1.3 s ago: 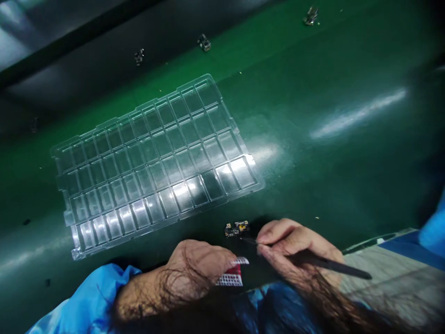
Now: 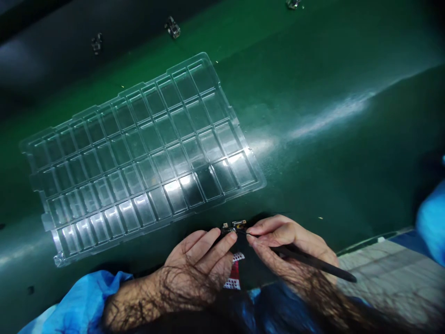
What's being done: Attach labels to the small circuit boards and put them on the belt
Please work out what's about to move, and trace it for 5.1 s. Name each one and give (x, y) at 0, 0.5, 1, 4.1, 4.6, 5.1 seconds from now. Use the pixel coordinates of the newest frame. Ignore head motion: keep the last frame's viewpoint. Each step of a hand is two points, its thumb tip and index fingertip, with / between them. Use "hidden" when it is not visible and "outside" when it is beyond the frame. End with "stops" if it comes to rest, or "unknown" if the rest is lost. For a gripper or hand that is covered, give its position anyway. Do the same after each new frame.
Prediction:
red and white label sheet: (234, 272) (234, 270) (236, 271) hidden (218, 277) (217, 275)
black tweezers: (302, 257) (304, 257) (304, 259) (287, 166) (309, 268) (280, 294)
small circuit board: (234, 228) (235, 226) (234, 226) outside stops
small circuit board: hidden hidden hidden (237, 180) (231, 231) (231, 231)
right hand: (249, 239)/(260, 250) (249, 239)/(259, 250) (250, 241)/(260, 251) (253, 136)/(252, 149) (264, 245)/(240, 227) (240, 281)/(250, 298)

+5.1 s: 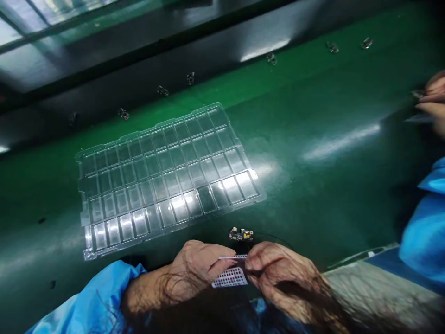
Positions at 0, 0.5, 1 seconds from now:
red and white label sheet: (230, 272) (231, 271) (241, 280)
black tweezers: (285, 287) (287, 287) (310, 262)
left hand: (234, 260)/(233, 255) (236, 260)/(236, 258) (238, 275)/(244, 266)
right hand: (251, 278)/(259, 289) (250, 277)/(258, 289) (264, 252)/(280, 262)

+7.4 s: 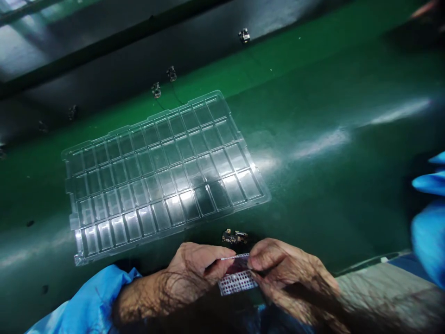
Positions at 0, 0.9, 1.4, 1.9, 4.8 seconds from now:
black tweezers: (292, 290) (291, 291) (300, 257) (296, 259) (284, 68)
left hand: (233, 259)/(235, 257) (235, 260)/(235, 256) (235, 281)/(241, 264) (235, 283)/(238, 260) unknown
right hand: (253, 279)/(260, 288) (250, 277)/(261, 291) (253, 246)/(266, 257) (249, 244)/(263, 257) (270, 48)/(268, 52)

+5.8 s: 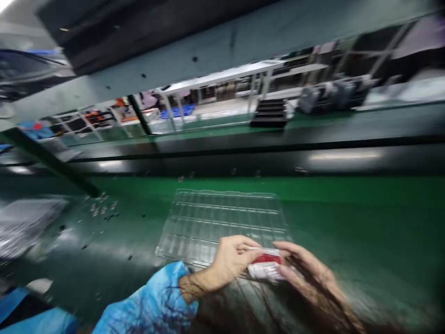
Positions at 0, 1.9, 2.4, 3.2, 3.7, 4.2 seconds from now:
red and white label sheet: (265, 264) hidden hidden (259, 253) (272, 270) (268, 262)
black tweezers: hidden hidden hidden (297, 281) (308, 288) (299, 281)

